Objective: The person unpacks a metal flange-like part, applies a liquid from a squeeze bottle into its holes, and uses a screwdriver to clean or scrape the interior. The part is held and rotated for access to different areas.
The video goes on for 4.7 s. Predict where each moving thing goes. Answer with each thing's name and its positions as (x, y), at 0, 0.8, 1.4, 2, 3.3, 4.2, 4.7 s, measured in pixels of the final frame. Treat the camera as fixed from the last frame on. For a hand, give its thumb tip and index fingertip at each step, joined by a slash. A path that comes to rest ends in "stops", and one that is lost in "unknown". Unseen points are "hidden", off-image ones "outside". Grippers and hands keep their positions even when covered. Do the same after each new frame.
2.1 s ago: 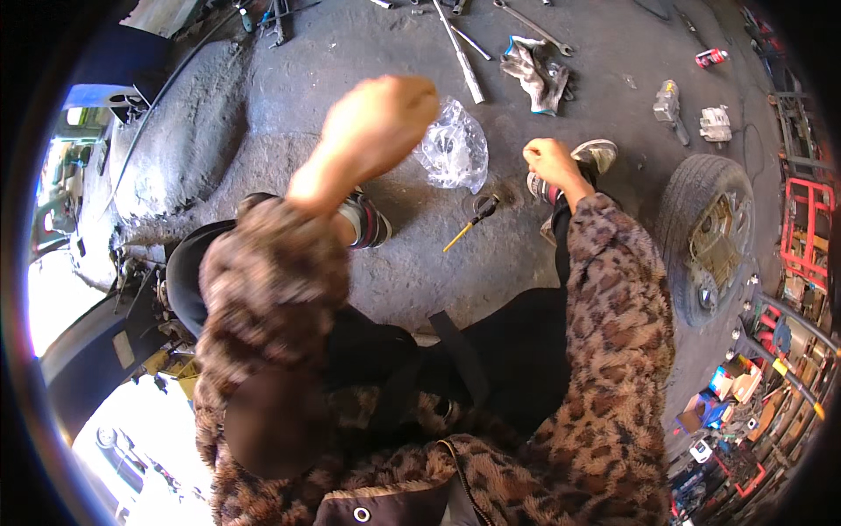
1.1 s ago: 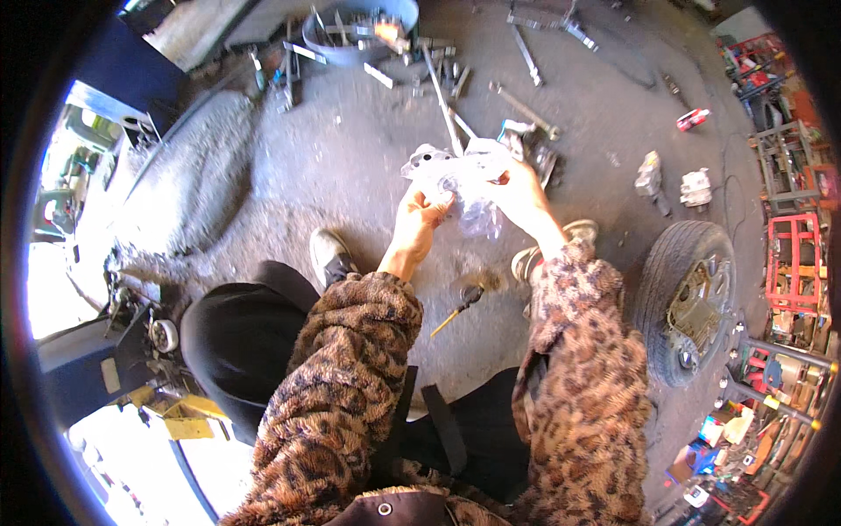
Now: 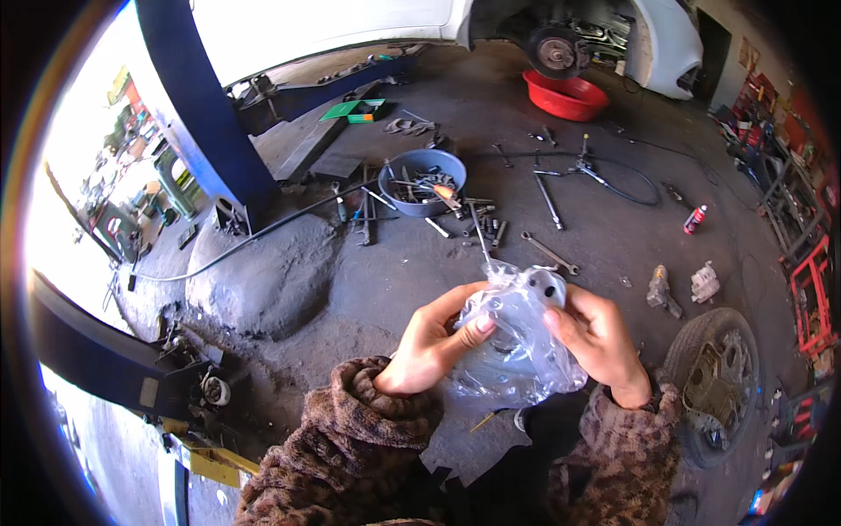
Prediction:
silver metal flange-like pump housing: (510, 320) (610, 274) (600, 290) (597, 302) (544, 325) (563, 297) (567, 292)
clear plastic bag: (510, 345) (495, 338) (497, 319) (490, 344) (464, 381) stops
left hand: (495, 323)/(501, 292) (446, 313)/(449, 307) (432, 307)/(447, 295) (442, 314)/(457, 306) outside/(562, 521) outside/(554, 517) (545, 337)/(520, 328)
right hand: (546, 316)/(537, 298) (666, 285)/(644, 277) (660, 297)/(636, 295) (658, 293)/(637, 294) (620, 293)/(597, 293) (619, 293)/(598, 280) (619, 292)/(593, 273)

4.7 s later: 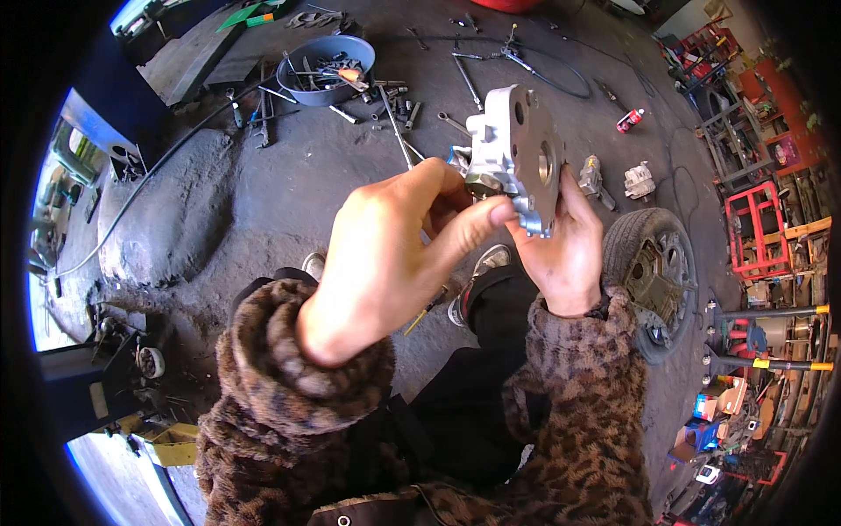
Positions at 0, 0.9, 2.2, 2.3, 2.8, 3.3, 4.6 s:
silver metal flange-like pump housing: (523, 158) (533, 163) (430, 178) (432, 177) (449, 162) (421, 175) (415, 178)
left hand: (494, 218)/(457, 208) (464, 202)/(457, 154) (365, 130)/(406, 120) (358, 124)/(407, 120) (412, 183)/(435, 152) (413, 175)/(434, 167) (430, 176)/(430, 161)
right hand: (575, 169)/(542, 143) (620, 190)/(582, 165) (493, 222)/(472, 206) (498, 216)/(473, 203) (521, 200)/(464, 187) (500, 218)/(453, 211) (493, 222)/(451, 225)

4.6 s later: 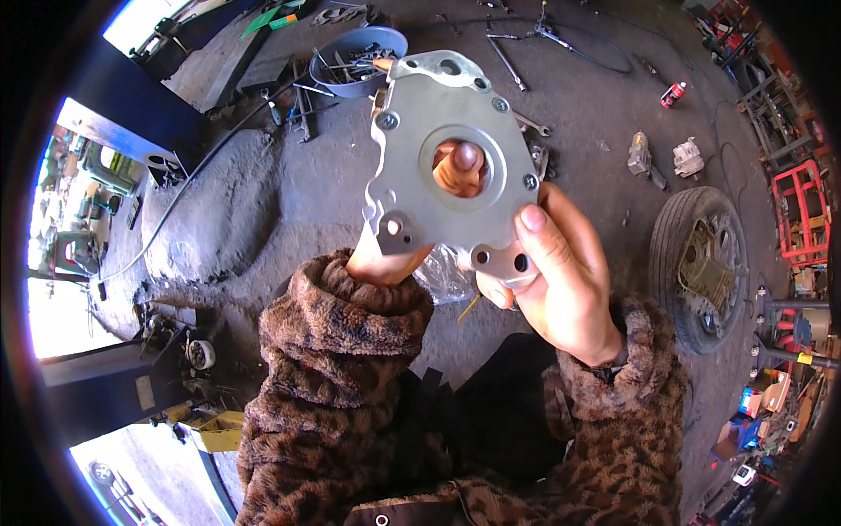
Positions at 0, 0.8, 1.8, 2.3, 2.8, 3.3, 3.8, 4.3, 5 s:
silver metal flange-like pump housing: (455, 163) (461, 166) (478, 160) (448, 184) (433, 159) (393, 156) (383, 159) (373, 157) (360, 152)
oil squirt bottle with yellow spout: (488, 282) (488, 282) (488, 282) (488, 282) (488, 282) (488, 282) (491, 281) (489, 281) (546, 189)
left hand: (470, 160)/(470, 145) (459, 184)/(476, 175) (378, 134)/(457, 140) (392, 134)/(441, 138) (368, 114)/(409, 113) (323, 124)/(372, 114) (309, 138)/(367, 130) (310, 142)/(355, 139) (289, 132)/(329, 123)
right hand: (538, 206)/(496, 210) (536, 206)/(507, 212) (557, 178)/(534, 200) (518, 193)/(496, 204) (516, 204)/(508, 205) (521, 277)/(511, 239) (507, 289)/(499, 258) (494, 293)/(491, 268) (575, 192)/(573, 177)

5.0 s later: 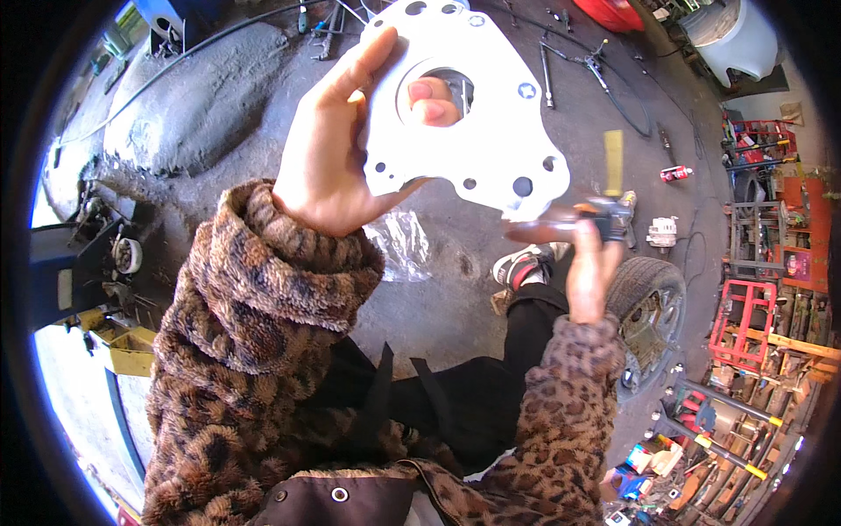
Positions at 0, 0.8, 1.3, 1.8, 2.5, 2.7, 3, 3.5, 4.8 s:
silver metal flange-like pump housing: (449, 105) (457, 110) (469, 118) (472, 126) (468, 124) (482, 126) (474, 101) (466, 116) (476, 205)
oil squirt bottle with yellow spout: (581, 225) (577, 356) (568, 360) (558, 377) (542, 357) (510, 420) (527, 405) (551, 437) (612, 345)
left hand: (377, 37)/(436, 55) (398, 51)/(440, 68) (411, 48)/(461, 69) (430, 57)/(464, 69) (427, 71)/(465, 83) (448, 56)/(486, 88) (444, 52)/(483, 73) (434, 84)/(466, 74) (503, 146)/(502, 175)
right hand: (582, 230)/(583, 214) (575, 343)/(595, 283) (517, 341)/(572, 284) (512, 352)/(555, 298) (508, 348)/(542, 301) (530, 317)/(558, 265) (536, 286)/(551, 251) (527, 317)/(547, 257) (582, 338)/(594, 273)

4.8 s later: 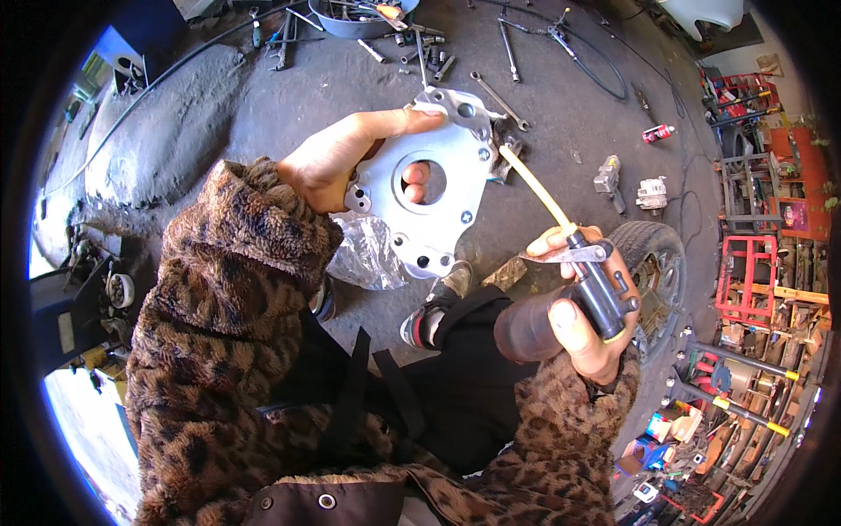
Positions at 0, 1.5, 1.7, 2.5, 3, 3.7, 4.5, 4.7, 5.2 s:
silver metal flange-like pump housing: (423, 181) (417, 205) (415, 176) (426, 130) (431, 103) (428, 98) (433, 104) (434, 104) (415, 126)
oil squirt bottle with yellow spout: (562, 313) (554, 323) (546, 333) (538, 337) (564, 331) (552, 328) (550, 329) (548, 327) (546, 339)
left hand: (439, 115)/(450, 147) (423, 109)/(436, 162) (401, 92)/(422, 135) (370, 61)/(426, 101) (338, 43)/(424, 57) (326, 46)/(417, 49) (338, 47)/(426, 50) (336, 57)/(417, 58) (312, 105)/(393, 88)
right hand: (556, 310)/(562, 236) (543, 313)/(550, 251) (536, 331)/(534, 262) (537, 344)/(534, 256) (584, 333)/(574, 245) (549, 332)/(560, 248) (542, 334)/(558, 256) (540, 331)/(558, 254) (570, 353)/(571, 262)

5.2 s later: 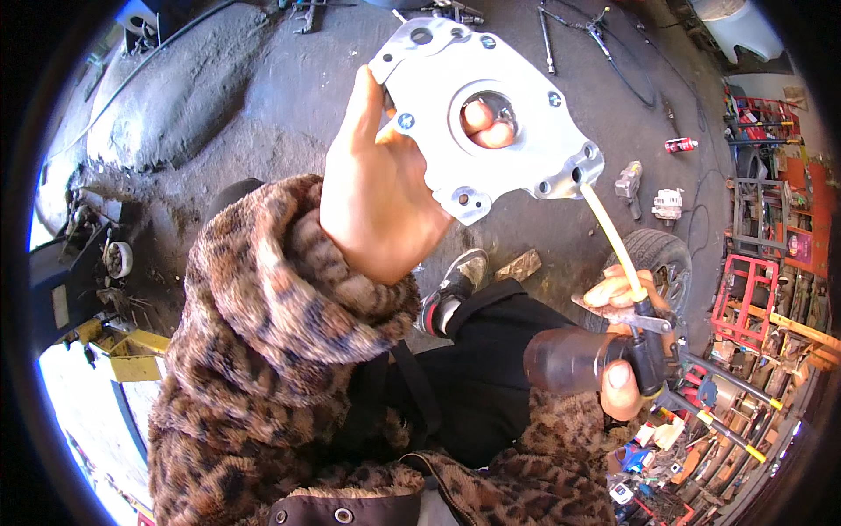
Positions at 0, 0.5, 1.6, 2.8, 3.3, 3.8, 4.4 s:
silver metal flange-like pump housing: (486, 121) (476, 149) (479, 153) (784, 86) hidden hidden (779, 96)
oil squirt bottle with yellow spout: (591, 362) (597, 338) (589, 340) (659, 403) (642, 425) (637, 414) (624, 407)
left hand: (365, 77)/(469, 74) (366, 124)/(463, 110) (363, 118)/(459, 104) unknown
right hand: (613, 378)/(622, 289) (643, 362)/(634, 296) (619, 377)/(630, 284) (709, 421)/(719, 353) (692, 456)/(703, 394) (683, 445)/(703, 399) (672, 426)/(686, 348)

